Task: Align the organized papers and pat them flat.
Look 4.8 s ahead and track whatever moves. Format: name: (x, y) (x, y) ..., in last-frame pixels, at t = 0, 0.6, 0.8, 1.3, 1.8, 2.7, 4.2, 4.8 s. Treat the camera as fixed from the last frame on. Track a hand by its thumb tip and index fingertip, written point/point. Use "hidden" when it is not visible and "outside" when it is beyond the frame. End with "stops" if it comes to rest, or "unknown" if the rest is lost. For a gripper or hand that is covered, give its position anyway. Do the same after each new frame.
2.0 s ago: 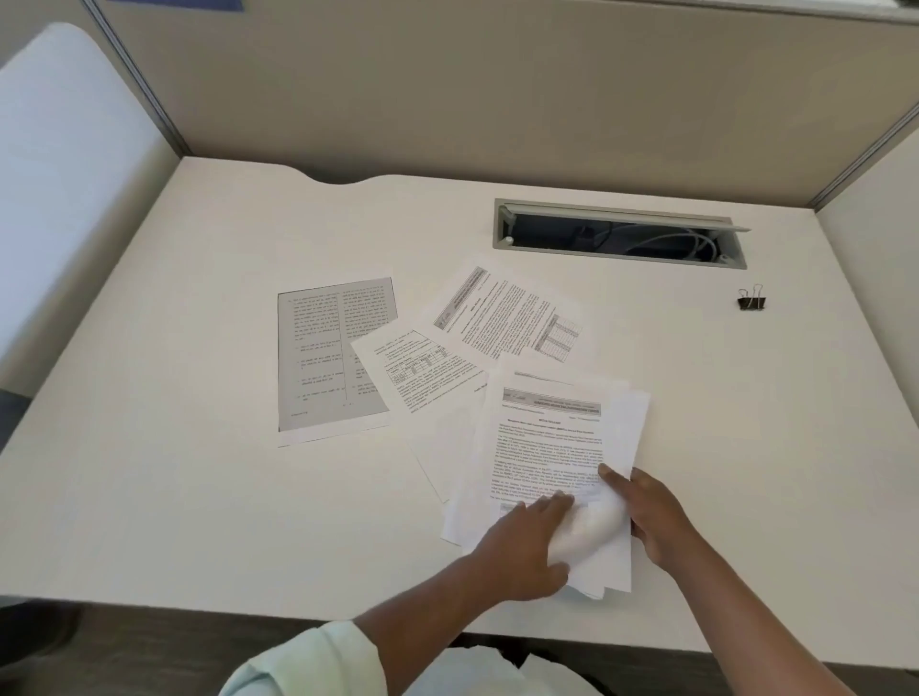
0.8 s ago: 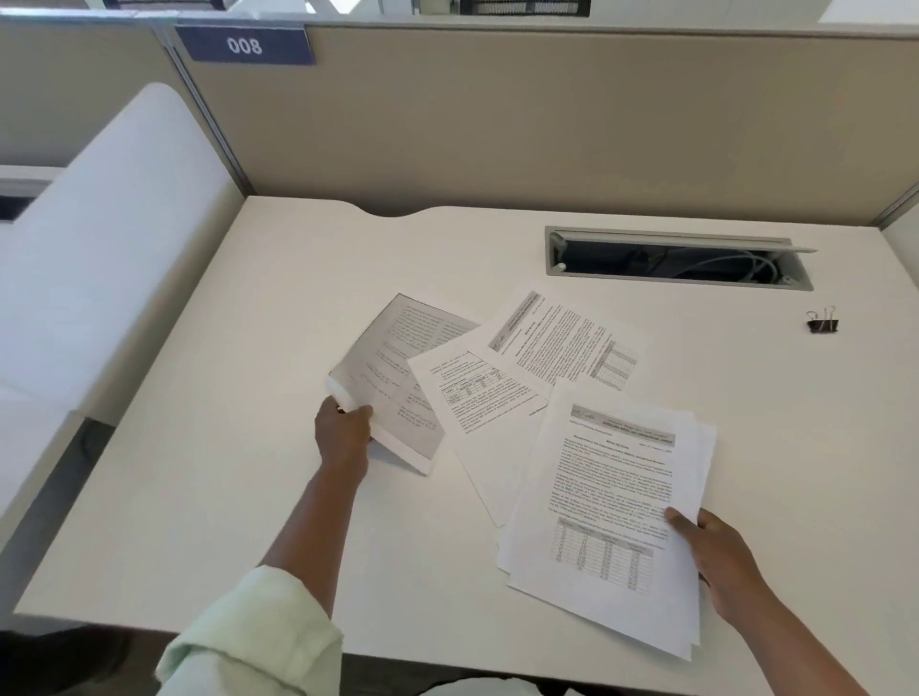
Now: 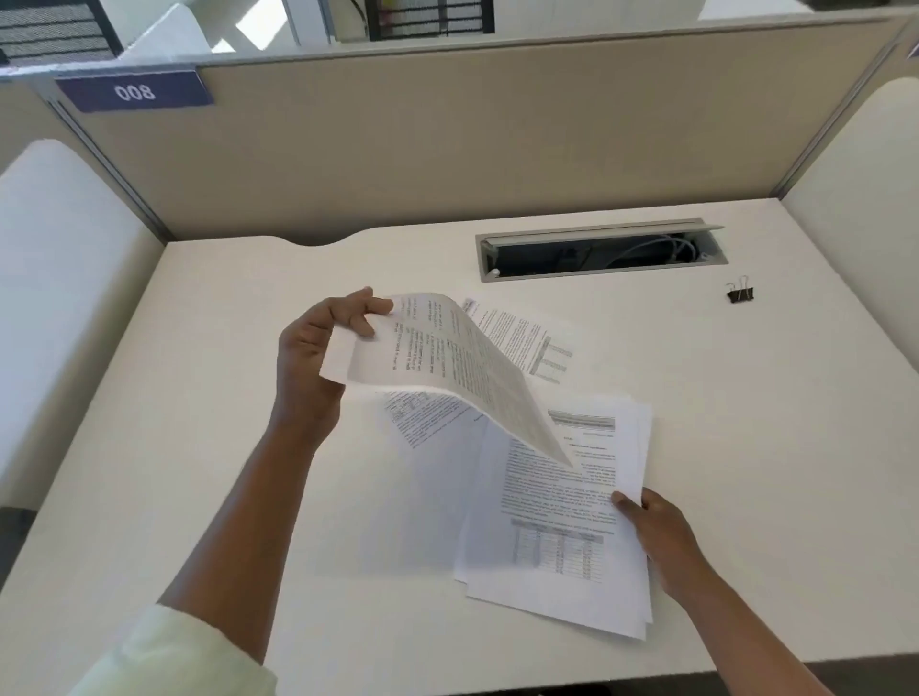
stack of printed papers: (560, 514) (582, 514) (598, 516) (559, 508) (620, 523) (662, 502) (654, 484) (654, 484)
grey two-column printed sheet: (452, 366) (495, 451) (507, 479) (556, 491) (618, 508) (661, 493) (650, 480) (649, 479)
white sheet with text and small table: (438, 428) (438, 428) (438, 428) (438, 428) (438, 428) (438, 428) (416, 413) (429, 395)
white sheet with grey header and table: (520, 342) (520, 342) (520, 342) (520, 342) (515, 357) (509, 341) (518, 420) (518, 420)
left hand: (368, 336)/(369, 339) (508, 326)/(527, 330) (542, 368)/(561, 361) (582, 394)/(594, 396) (538, 407)/(494, 364) (517, 385)/(530, 365) (409, 383)/(359, 349) (409, 386)/(373, 356)
right hand: (614, 497)/(608, 499) (616, 495)/(609, 495) (629, 481)/(611, 490) (601, 494)/(609, 488) (682, 509)/(683, 497) (723, 484)/(713, 485) (708, 466)/(708, 469) (707, 469)/(705, 470)

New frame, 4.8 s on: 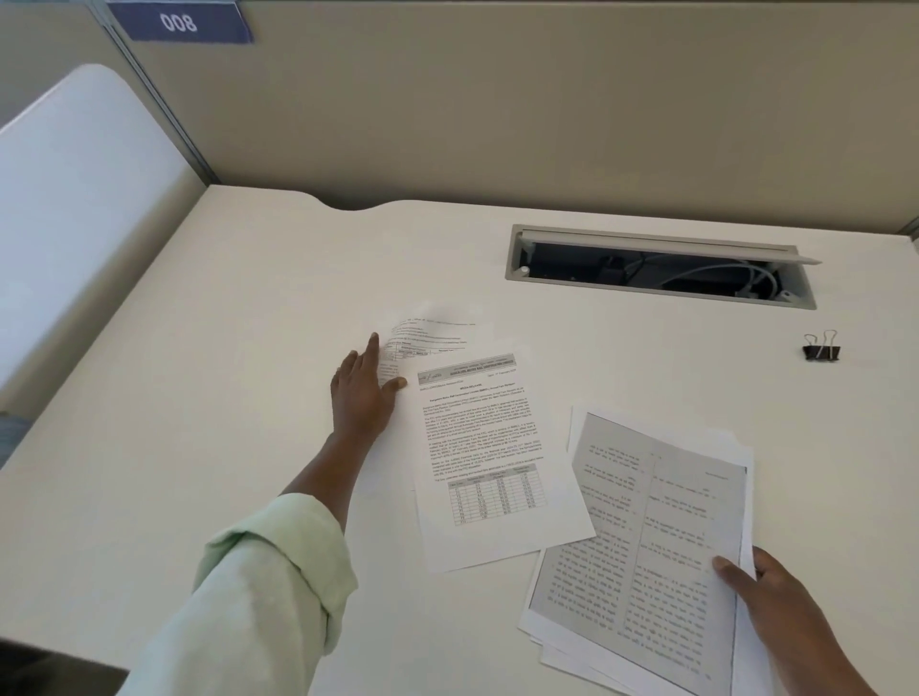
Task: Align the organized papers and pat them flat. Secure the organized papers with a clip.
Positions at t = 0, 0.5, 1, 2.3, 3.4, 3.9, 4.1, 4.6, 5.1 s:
stack of printed papers: (646, 557) (642, 560) (672, 596) (648, 542) (620, 509) (587, 463) (574, 384) (537, 388) (528, 389)
grey two-column printed sheet: (640, 551) (637, 551) (691, 594) hidden hidden hidden hidden hidden hidden
white sheet with text and small table: (409, 395) (403, 367) (655, 531) (706, 547) hidden hidden hidden hidden hidden
white sheet with grey header and table: (485, 452) (485, 452) (485, 452) (506, 450) (617, 507) hidden hidden hidden hidden
left hand: (398, 378)/(368, 338) (369, 324)/(348, 278) (670, 519)/(664, 453) (493, 541)/(485, 491) (586, 518)/(515, 455) (510, 453)/(527, 424) (485, 399)/(496, 364) (452, 412)/(460, 377) (444, 413)/(452, 378)
right hand: (716, 561)/(714, 560) (718, 560)/(712, 557) (713, 553)/(704, 549) (722, 546)/(714, 545) (689, 531)/(686, 506) (662, 491)/(651, 460) (650, 440)/(651, 405) (606, 420)/(609, 388) (587, 422)/(595, 388)

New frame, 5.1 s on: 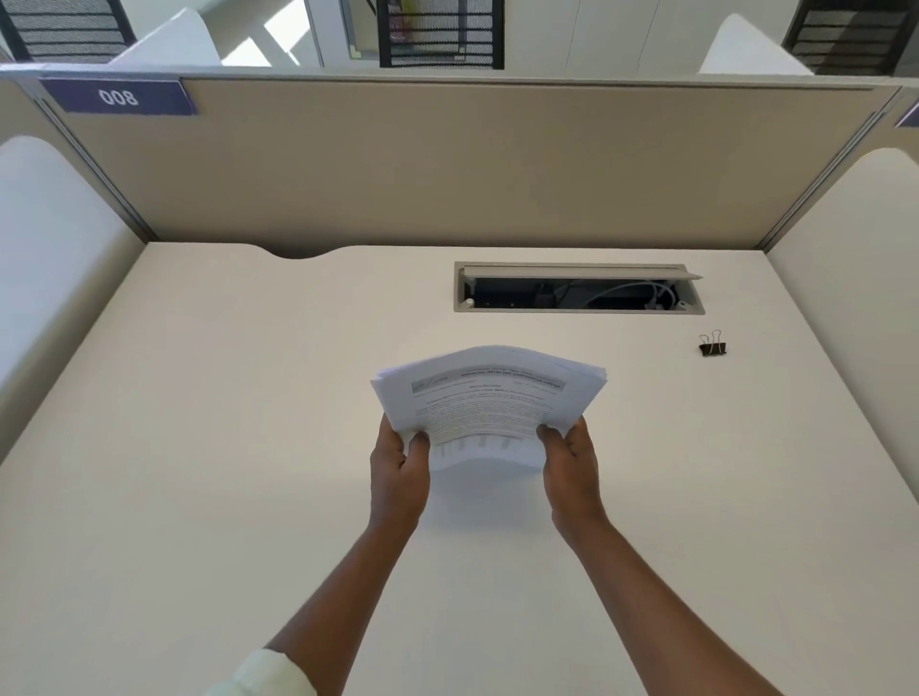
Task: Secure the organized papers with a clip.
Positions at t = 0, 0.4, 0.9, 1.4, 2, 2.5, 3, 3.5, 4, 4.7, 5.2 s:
stack of printed papers: (488, 408) (487, 414) (482, 407) (487, 403) (492, 391) (459, 395) (443, 398) (456, 358) (485, 403) (488, 411) (492, 412)
left hand: (419, 437)/(422, 406) (402, 410)/(404, 391) (390, 378)/(411, 335) (415, 396)/(424, 365) (414, 350)/(400, 289) (379, 389)/(382, 370) (393, 382)/(401, 361) (356, 351)/(356, 338) (395, 420)/(400, 400) (394, 434)/(405, 417) (403, 439)/(409, 420)
right hand: (540, 429)/(542, 399) (548, 413)/(550, 387) (577, 380)/(564, 328) (550, 400)/(540, 368) (547, 355)/(535, 345) (577, 388)/(591, 366) (516, 408)/(537, 376) (541, 370)/(542, 352) (568, 415)/(565, 391) (569, 431)/(566, 412) (571, 439)/(567, 418)

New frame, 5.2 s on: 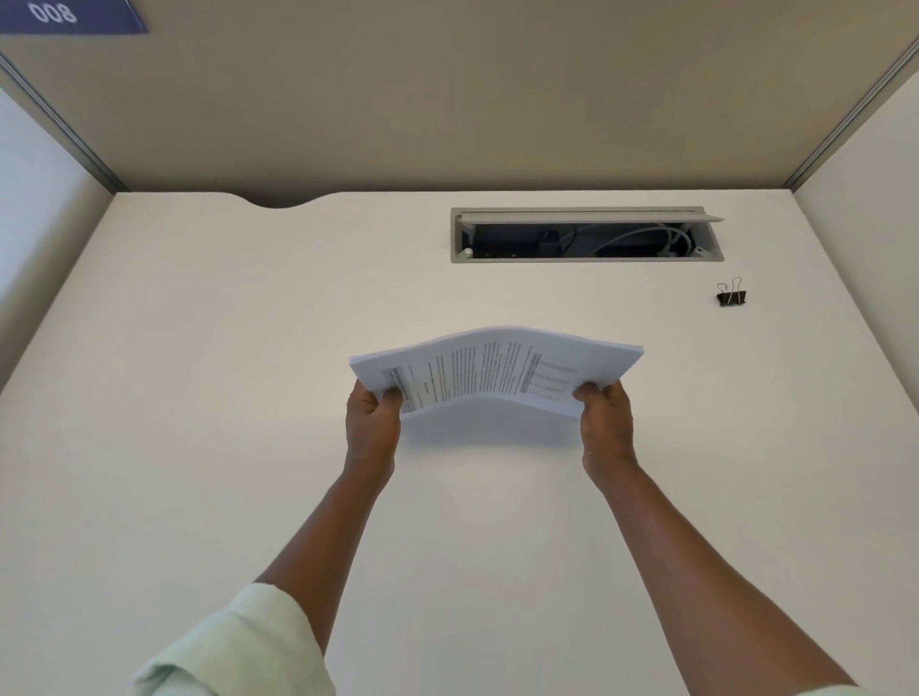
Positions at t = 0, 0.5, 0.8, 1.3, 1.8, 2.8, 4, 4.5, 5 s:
stack of printed papers: (492, 369) (507, 374) (541, 386) (510, 430) (499, 472) (556, 434) (565, 441) (525, 459) (495, 476)
black binder clip: (731, 297) (731, 297) (731, 297) (731, 297) (731, 297) (731, 297) (706, 300) (610, 340) (562, 370)
left hand: (397, 399)/(403, 379) (392, 360)/(393, 355) (402, 366)/(413, 374) (430, 377)/(441, 379) (473, 378)/(468, 387) (565, 324)/(567, 334) (575, 340)/(579, 349) (543, 362)/(544, 367) (516, 366)/(517, 372)
right hand: (577, 396)/(574, 374) (596, 396)/(592, 382) (620, 433)/(618, 421) (612, 470)/(613, 479) (500, 351)/(502, 338) (601, 316)/(601, 320) (705, 291)/(716, 302) (615, 343)/(620, 330) (563, 376)/(581, 368)

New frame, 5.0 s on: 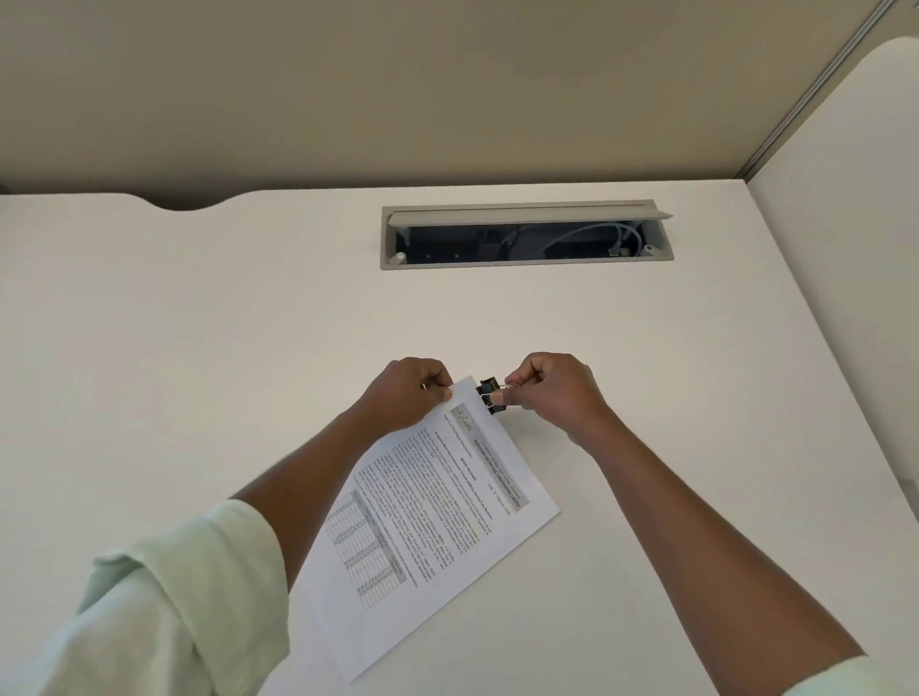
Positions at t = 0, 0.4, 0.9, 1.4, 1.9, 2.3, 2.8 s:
stack of printed papers: (419, 517) (412, 522) (409, 522) (387, 489) (337, 428) (280, 369) (250, 335)
black binder clip: (491, 395) (471, 396) (460, 392) (374, 353) (268, 306) (215, 275) (176, 246)
left hand: (444, 389)/(445, 396) (438, 393)/(440, 398) (434, 389)/(437, 395) (358, 366)/(356, 367) (278, 425)/(285, 420) (209, 428)/(211, 415) (241, 418)/(192, 369)
right hand: (492, 401)/(513, 391) (473, 401)/(495, 393) (453, 412)/(477, 379) (506, 421)/(481, 437) (406, 436)/(392, 431) (337, 360)/(331, 353) (269, 417)/(309, 343)

